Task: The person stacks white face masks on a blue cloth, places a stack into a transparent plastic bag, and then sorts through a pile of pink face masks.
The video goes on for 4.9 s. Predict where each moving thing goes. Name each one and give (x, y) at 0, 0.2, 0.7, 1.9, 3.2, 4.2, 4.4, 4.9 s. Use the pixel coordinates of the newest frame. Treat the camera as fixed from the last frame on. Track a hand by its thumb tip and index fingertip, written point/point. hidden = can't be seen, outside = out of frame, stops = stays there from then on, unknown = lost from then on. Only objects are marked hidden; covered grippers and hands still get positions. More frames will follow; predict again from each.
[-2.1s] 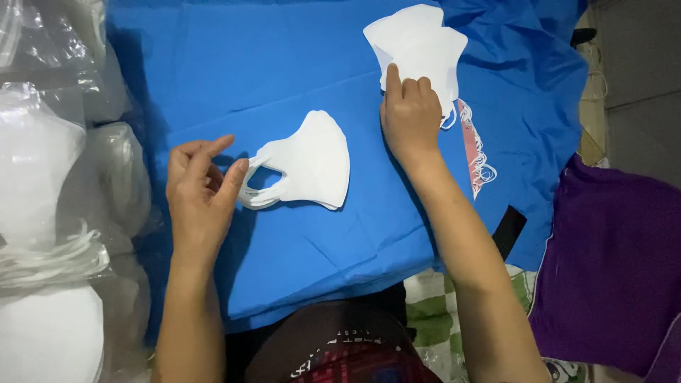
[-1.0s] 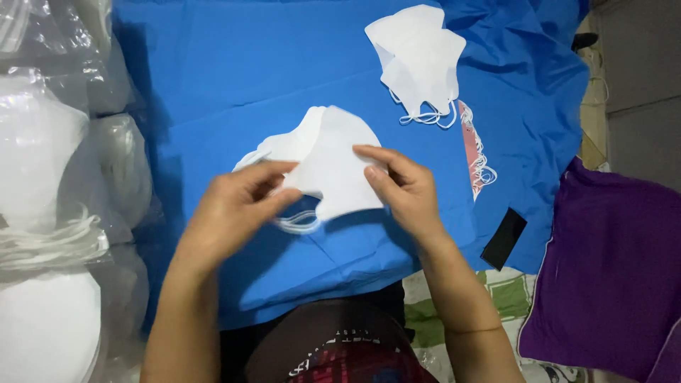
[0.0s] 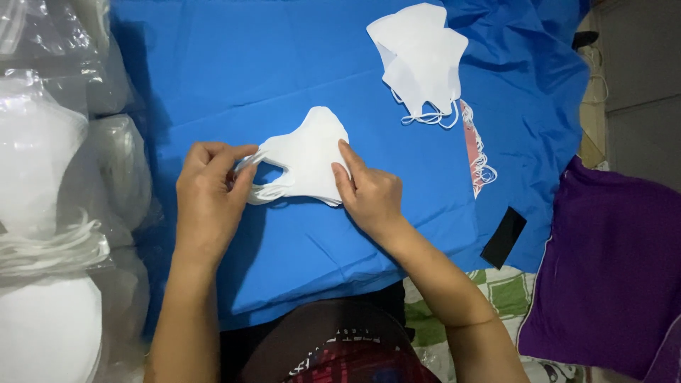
white face mask: (427, 65) (427, 65) (430, 60) (390, 157) (311, 157) stops
white face mask: hidden hidden hidden (438, 58) (438, 58) (444, 40) (443, 39) (426, 89)
left hand: (249, 170)/(252, 150) (248, 177)/(253, 149) (263, 170)/(248, 143) (357, 205)/(353, 168) (255, 164)/(254, 147) (255, 160)/(244, 137) (257, 162)/(245, 137) (293, 175)/(265, 113)
right hand: (337, 167)/(341, 144) (334, 169)/(342, 143) (403, 103)/(411, 81) (435, 179)/(438, 149) (341, 159)/(340, 137) (417, 55)/(420, 32) (407, 64)/(416, 36) (469, 110)/(495, 85)

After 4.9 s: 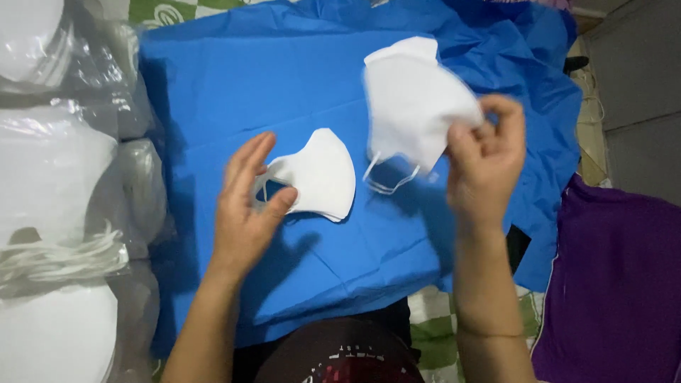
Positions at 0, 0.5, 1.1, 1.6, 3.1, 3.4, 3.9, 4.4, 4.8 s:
white face mask: (415, 112) (346, 193) (319, 174) (314, 174) (296, 163) (296, 163) (296, 163) hidden hidden
white face mask: (413, 48) (413, 48) (413, 48) (413, 48) (427, 76) (357, 164) (343, 185) (315, 174) (316, 174)
left hand: (296, 191)/(272, 136) (310, 210)/(316, 210) (264, 180)/(265, 168) (252, 196)/(253, 168) (279, 182)/(258, 144) (345, 212)/(344, 204) (308, 203)/(315, 195) (260, 184)/(261, 168) (261, 194)/(259, 172)
right hand: (458, 130)/(480, 108) (379, 194)/(378, 168) (351, 181)/(349, 156) (341, 185)/(345, 161) (455, 94)/(496, 57) (396, 195)/(420, 164) (373, 199)/(373, 172) (347, 183)/(348, 154) (344, 183)/(347, 156)

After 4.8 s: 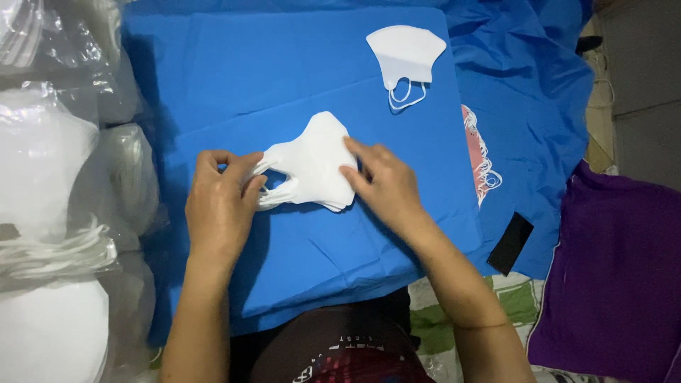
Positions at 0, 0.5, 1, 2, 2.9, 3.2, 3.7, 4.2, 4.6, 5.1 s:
white face mask: (405, 53) (410, 45) (405, 87) (346, 162) (319, 165) (317, 159) stops
white face mask: hidden hidden hidden hidden (455, 106) (455, 106) (455, 106) (455, 106) (447, 107) (522, 72)
left hand: (258, 181)/(256, 157) (267, 170)/(252, 139) (292, 165)/(278, 127) (310, 173)/(276, 131) (258, 180)/(254, 155) (245, 181)/(248, 157) (215, 193)/(206, 172) (234, 194)/(221, 170) (249, 194)/(239, 167) (256, 196)/(223, 143)
right hand: (345, 169)/(349, 141) (367, 58)/(391, 42) (420, 95)/(424, 54) (373, 194)/(373, 168) (330, 217)/(339, 184) (484, 184)/(489, 172) (419, 163)/(429, 140) (460, 119)/(456, 108) (453, 109)/(445, 103) (536, 84)/(550, 75)

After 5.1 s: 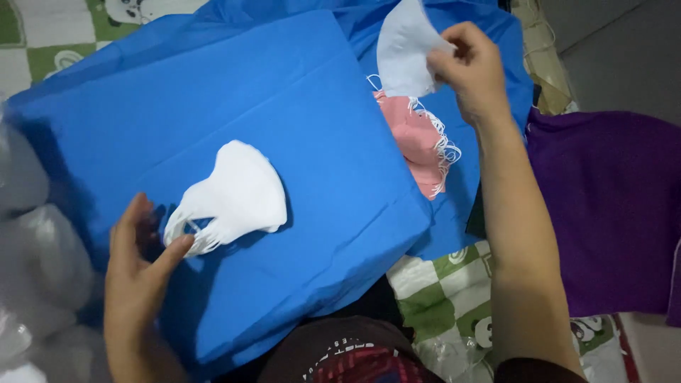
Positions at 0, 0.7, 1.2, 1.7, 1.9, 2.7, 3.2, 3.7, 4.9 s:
stack of white face masks: (240, 198) (240, 198) (240, 198) (240, 198) (240, 198) (249, 193) (247, 219) (241, 219) (248, 221)
white face mask: (408, 51) (283, 247) (233, 208) (233, 200) (236, 200) hidden hidden hidden hidden
left hand: (187, 239)/(143, 197) (268, 263)/(261, 250) (180, 238)/(173, 209) (182, 240)/(176, 218) (190, 239)/(172, 215) (252, 193)/(224, 187) (244, 227)/(224, 202) (247, 224)/(219, 201) (258, 227)/(223, 214)
right hand: (428, 58)/(438, 46) (278, 224)/(264, 206) (285, 184)/(279, 154) (271, 178)/(259, 154) (268, 181)/(259, 158) (256, 205)/(269, 154) (264, 229)/(263, 170) (260, 260)/(265, 163) (262, 225)/(251, 198)

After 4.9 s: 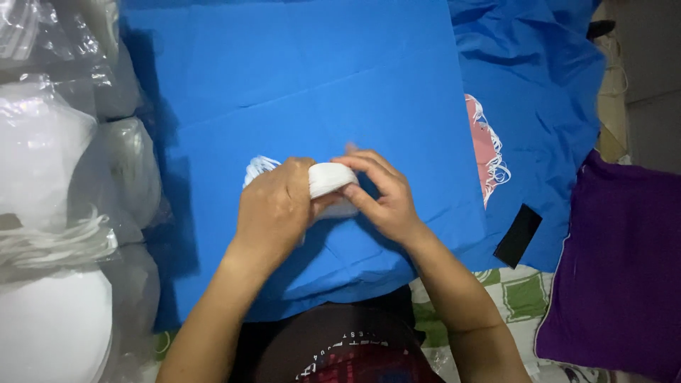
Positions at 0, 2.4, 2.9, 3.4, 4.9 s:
stack of white face masks: (328, 183) (334, 201) stops
left hand: (338, 191)/(310, 168) (271, 227)/(282, 212) (266, 228)/(276, 213) (266, 233)/(277, 218) (274, 124)/(251, 105)

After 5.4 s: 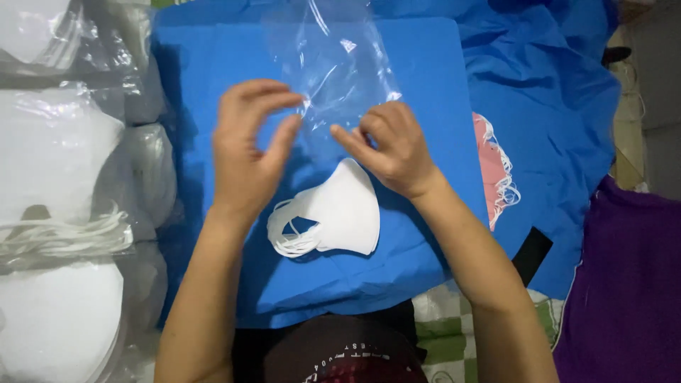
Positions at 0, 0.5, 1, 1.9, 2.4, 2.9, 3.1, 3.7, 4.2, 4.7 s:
stack of white face masks: (340, 212) (340, 212) (340, 212) (336, 214) (341, 214) (350, 224) (352, 224) (357, 221) (358, 216) (363, 217)
transparent plastic bag: (335, 69) (313, 89) (312, 92) stops
left hand: (295, 113)/(298, 98) (282, 93)/(279, 67) (273, 89)/(276, 68) (301, 195)/(288, 179) (331, 230)/(312, 188) (331, 217)/(346, 198) (332, 214)/(347, 194) (345, 217)/(355, 187) (354, 223)/(348, 185) (359, 220)/(354, 192)
right hand: (355, 121)/(332, 128) (342, 147)/(325, 140) (341, 155)/(316, 144) (367, 203)/(378, 156) (343, 223)/(368, 168) (356, 239)/(383, 189) (346, 248)/(384, 190) (356, 262)/(394, 199) (359, 239)/(385, 196) (361, 252)/(391, 195)

